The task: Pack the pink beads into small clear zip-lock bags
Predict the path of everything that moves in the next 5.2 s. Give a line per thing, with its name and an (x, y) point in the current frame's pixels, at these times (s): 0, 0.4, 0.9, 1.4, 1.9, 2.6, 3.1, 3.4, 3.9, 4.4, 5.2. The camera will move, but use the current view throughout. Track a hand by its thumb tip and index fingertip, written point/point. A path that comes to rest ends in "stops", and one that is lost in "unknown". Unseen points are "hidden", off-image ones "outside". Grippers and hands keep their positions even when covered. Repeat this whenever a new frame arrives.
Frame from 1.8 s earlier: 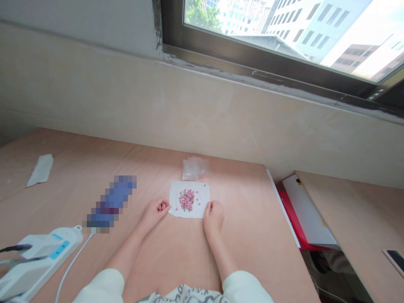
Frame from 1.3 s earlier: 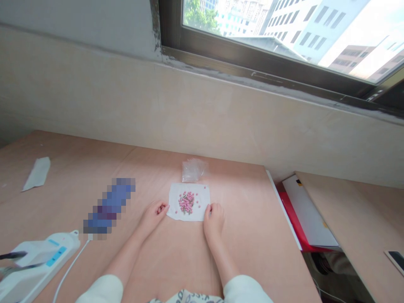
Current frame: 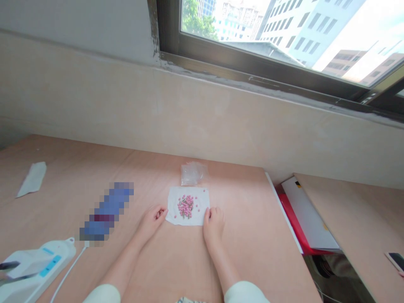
small clear zip-lock bag: hidden hidden hidden hidden (206, 173) (192, 215) (186, 209) (185, 212) (181, 214) (180, 213) (171, 212)
left hand: (167, 211)/(168, 215) (167, 211)/(168, 215) (167, 211)/(167, 215) (168, 211)/(167, 214) (167, 211)/(166, 216) (183, 220)/(184, 220) (182, 217)/(181, 218) (185, 220)/(185, 225) (174, 215)/(175, 216) (173, 217)/(188, 201) (175, 221)/(176, 203)
right hand: (210, 209)/(207, 216) (209, 209)/(207, 217) (210, 208)/(210, 219) (212, 197)/(211, 202) (216, 178)/(212, 177) (201, 219)/(202, 217) (206, 210)/(209, 206) (186, 216)/(186, 223) (188, 218)/(191, 225) (186, 221)/(188, 226) (207, 191)/(204, 191)

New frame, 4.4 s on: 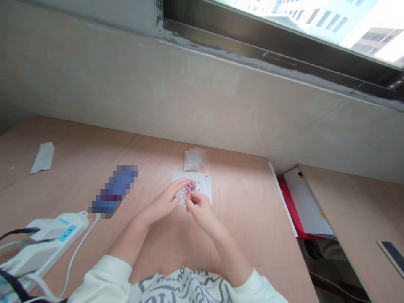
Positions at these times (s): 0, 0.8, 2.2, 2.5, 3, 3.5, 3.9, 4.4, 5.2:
small clear zip-lock bag: (183, 194) (175, 194) (176, 195) (174, 194) (175, 193) (184, 190) (181, 193) (179, 189) (182, 194)
left hand: (177, 198)/(191, 184) (179, 201)/(179, 185) (181, 202)/(181, 188) (180, 202)/(180, 190) (180, 201)/(180, 188) (185, 200)/(181, 180) (173, 193)/(175, 192) (168, 191)/(173, 190) (173, 194)/(176, 193)
right hand: (189, 201)/(191, 206) (209, 177)/(206, 176) (194, 191)/(192, 191) (196, 185)/(194, 182) (201, 184)/(199, 184) (189, 193)/(187, 195) (195, 190)/(192, 189) (195, 190)/(194, 190) (195, 186)/(195, 187)

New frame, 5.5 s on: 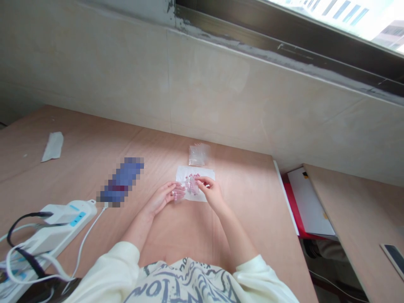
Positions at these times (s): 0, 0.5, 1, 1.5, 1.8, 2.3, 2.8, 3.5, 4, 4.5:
small clear zip-lock bag: (187, 187) (186, 184) (188, 187) (188, 188) (186, 186) (183, 184) (187, 187) (191, 196) stops
left hand: (177, 185)/(180, 185) (175, 185)/(179, 183) (181, 187)/(184, 186) (183, 188)/(186, 187) (177, 184)/(181, 183) (176, 185)/(180, 182) (179, 188)/(183, 187) (189, 190)/(191, 187) (190, 189)/(190, 190) (191, 190)/(193, 192)
right hand: (198, 182)/(195, 181) (202, 187)/(200, 187) (199, 183)/(198, 184) (197, 181)/(194, 181) (201, 186)/(202, 184) (197, 189)/(197, 191) (203, 179)/(202, 182) (198, 192)/(193, 192) (204, 190)/(205, 193) (199, 189)/(201, 192)

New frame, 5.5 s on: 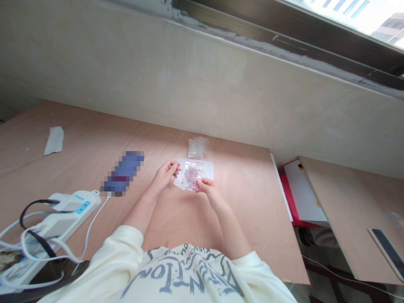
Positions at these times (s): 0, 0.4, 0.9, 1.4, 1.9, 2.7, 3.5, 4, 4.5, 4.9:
small clear zip-lock bag: (193, 176) (199, 175) (199, 175) (193, 178) (193, 186) (190, 188) (187, 187) (184, 179) (183, 180) (186, 182)
left hand: (178, 164)/(180, 166) (173, 178)/(174, 180) (173, 178)/(174, 180) (182, 164)/(183, 164) (184, 180)/(188, 179) (189, 189)/(188, 192) (186, 183)/(181, 187) (180, 181)/(174, 181) (182, 181)/(177, 182) (187, 179)/(181, 184)
right hand: (197, 180)/(194, 182) (206, 178)/(200, 180) (207, 179)/(201, 181) (201, 181)/(194, 184) (197, 184)/(192, 187) (189, 187)/(191, 191) (192, 183)/(194, 189) (198, 184)/(199, 182) (197, 181)/(196, 182) (188, 180)/(187, 180)

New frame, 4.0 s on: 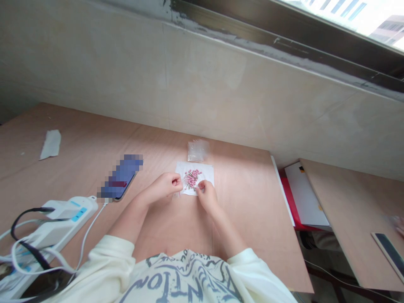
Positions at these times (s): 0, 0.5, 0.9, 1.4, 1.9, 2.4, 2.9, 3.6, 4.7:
small clear zip-lock bag: (184, 184) (182, 186) (184, 189) (184, 195) (183, 201) (189, 192) (192, 191) (188, 184) (237, 191)
left hand: (179, 186)/(173, 187) (181, 187)/(176, 187) (187, 184)/(180, 189) (189, 181)/(182, 189) (188, 183)/(181, 190) (188, 185)/(189, 184) (187, 181)/(187, 183) (187, 181)/(185, 187) (171, 177)/(171, 183)
right hand: (198, 188)/(198, 186) (197, 186)/(195, 186) (188, 185)/(186, 185) (187, 190)/(183, 187) (194, 188)/(192, 186) (196, 183)/(201, 177) (201, 181)/(204, 185) (194, 183)/(195, 184) (239, 189)/(238, 190)

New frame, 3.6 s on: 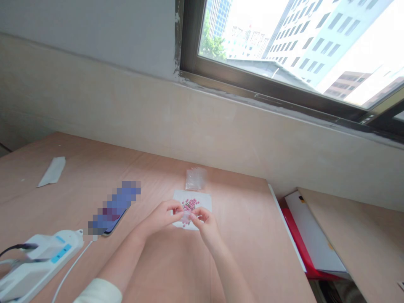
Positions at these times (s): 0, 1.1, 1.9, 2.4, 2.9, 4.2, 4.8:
small clear zip-lock bag: (186, 218) (236, 225) stops
small clear zip-lock bag: hidden hidden (206, 177) (200, 179) (199, 180) (182, 218) (181, 216)
left hand: (185, 213)/(183, 220) (168, 208)/(167, 215) (166, 214)/(164, 221) (166, 215)/(164, 222) (165, 214)/(164, 222) (184, 212)/(185, 214) (180, 219)/(190, 204)
right hand: (192, 215)/(192, 216) (239, 222)/(238, 223) (212, 185)/(208, 185) (208, 186)/(205, 187) (204, 185)/(204, 181) (185, 217)/(183, 223) (191, 213)/(192, 220)

